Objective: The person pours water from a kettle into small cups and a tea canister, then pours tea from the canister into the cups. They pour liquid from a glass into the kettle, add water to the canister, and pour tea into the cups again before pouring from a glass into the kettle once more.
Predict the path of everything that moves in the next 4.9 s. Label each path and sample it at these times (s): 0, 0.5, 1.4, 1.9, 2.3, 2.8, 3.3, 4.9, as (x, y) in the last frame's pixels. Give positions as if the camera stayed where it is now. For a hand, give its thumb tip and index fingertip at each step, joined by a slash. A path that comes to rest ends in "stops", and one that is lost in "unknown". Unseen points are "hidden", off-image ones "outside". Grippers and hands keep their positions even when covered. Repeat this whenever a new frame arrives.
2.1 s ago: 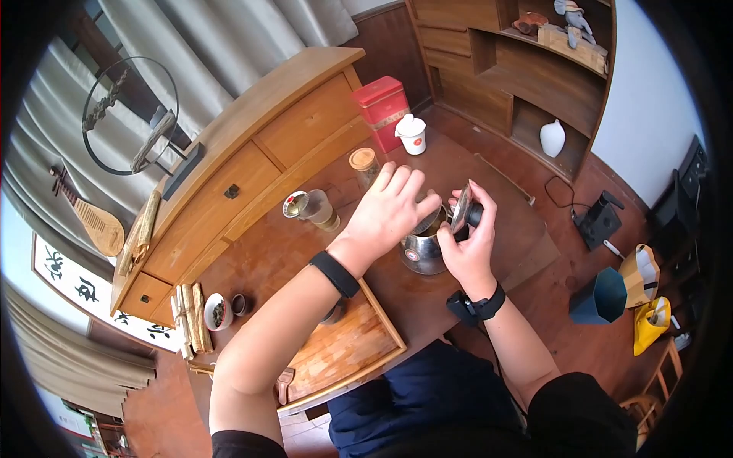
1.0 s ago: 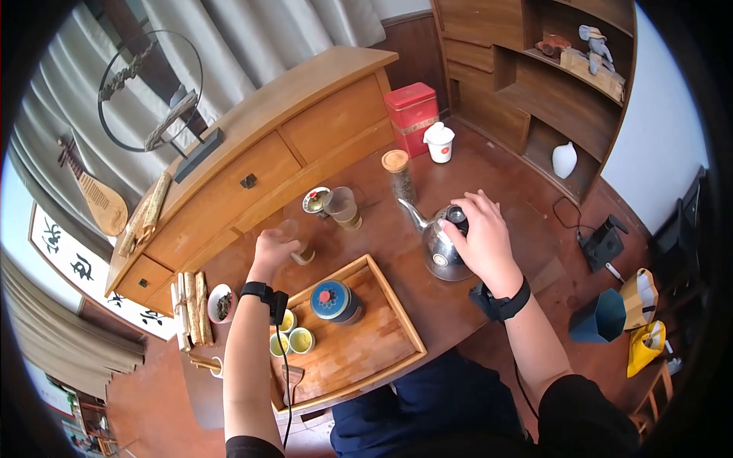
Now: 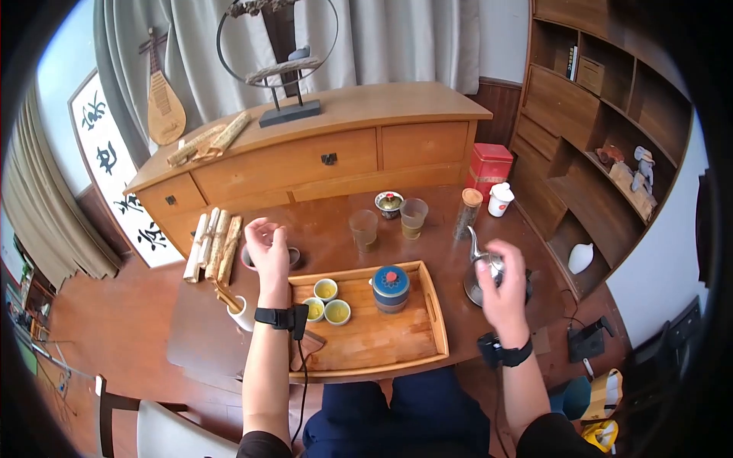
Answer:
left hand: (279, 227)/(266, 220) (288, 265)/(281, 263) (291, 267)/(288, 267) stops
right hand: (483, 265)/(492, 251) (412, 305)/(410, 319) (439, 267)/(431, 286) (436, 272)/(427, 290) (432, 273)/(426, 291) (432, 274)/(426, 291) (430, 274)/(425, 292) (420, 278)/(418, 295)

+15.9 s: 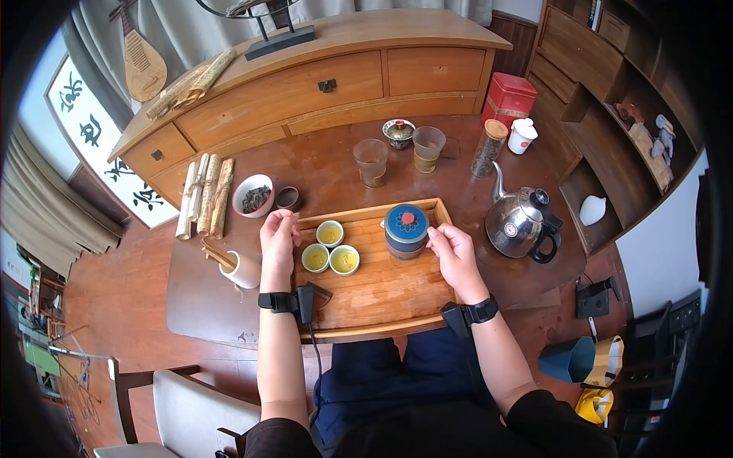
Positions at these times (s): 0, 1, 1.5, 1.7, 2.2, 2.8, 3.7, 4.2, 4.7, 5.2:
small pale green teacup: (315, 258) (315, 258) (315, 258) (316, 258) (303, 244) (286, 242) (263, 239) stops
small pale green teacup: (330, 234) (330, 234) (330, 234) (330, 234) (330, 234) (330, 234) (335, 227) (334, 186) (329, 192) (329, 192)
left hand: (294, 212)/(290, 214) (295, 212)/(291, 214) (299, 214)/(293, 219) (317, 257)/(305, 234) (311, 258)/(297, 235) (267, 236)/(259, 225) (346, 232)/(322, 222) (341, 193)/(325, 182) (360, 218)/(336, 196) (346, 266)/(333, 241)

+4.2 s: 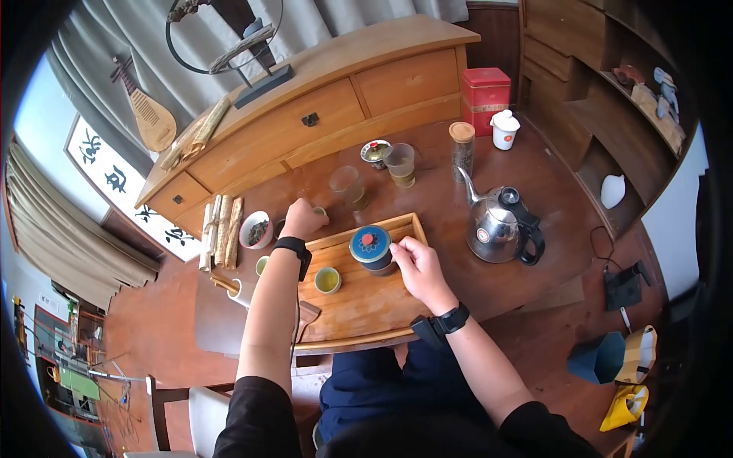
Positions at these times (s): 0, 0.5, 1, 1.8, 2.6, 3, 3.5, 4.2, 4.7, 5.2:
small pale green teacup: (328, 279) (328, 279) (320, 274) (310, 202) (258, 318) outside outside (296, 192) (320, 174) (325, 173)
left hand: (326, 220)/(312, 211) (334, 242)/(315, 224) (325, 285)/(314, 264) (314, 213)/(304, 196) (275, 343)/(270, 294) outside/(240, 457) outside/(247, 426) (311, 203)/(298, 185) (332, 183)/(314, 168) (333, 181)/(319, 164)

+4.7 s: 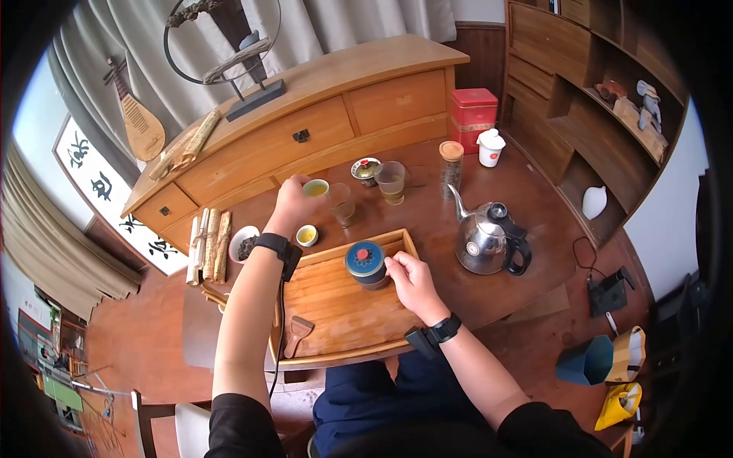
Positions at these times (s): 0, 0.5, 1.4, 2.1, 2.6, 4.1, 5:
small pale green teacup: (307, 236) (307, 236) (307, 236) (307, 236) (308, 234) (312, 190) (298, 286)
small pale green teacup: (315, 190) (319, 189) (307, 213) (324, 292) stops
left hand: (326, 199)/(307, 184) (327, 197)/(312, 180) (314, 224)/(302, 207) (325, 304)/(321, 279) (318, 241)/(297, 230) (314, 205)/(309, 178) (301, 300)/(294, 268)

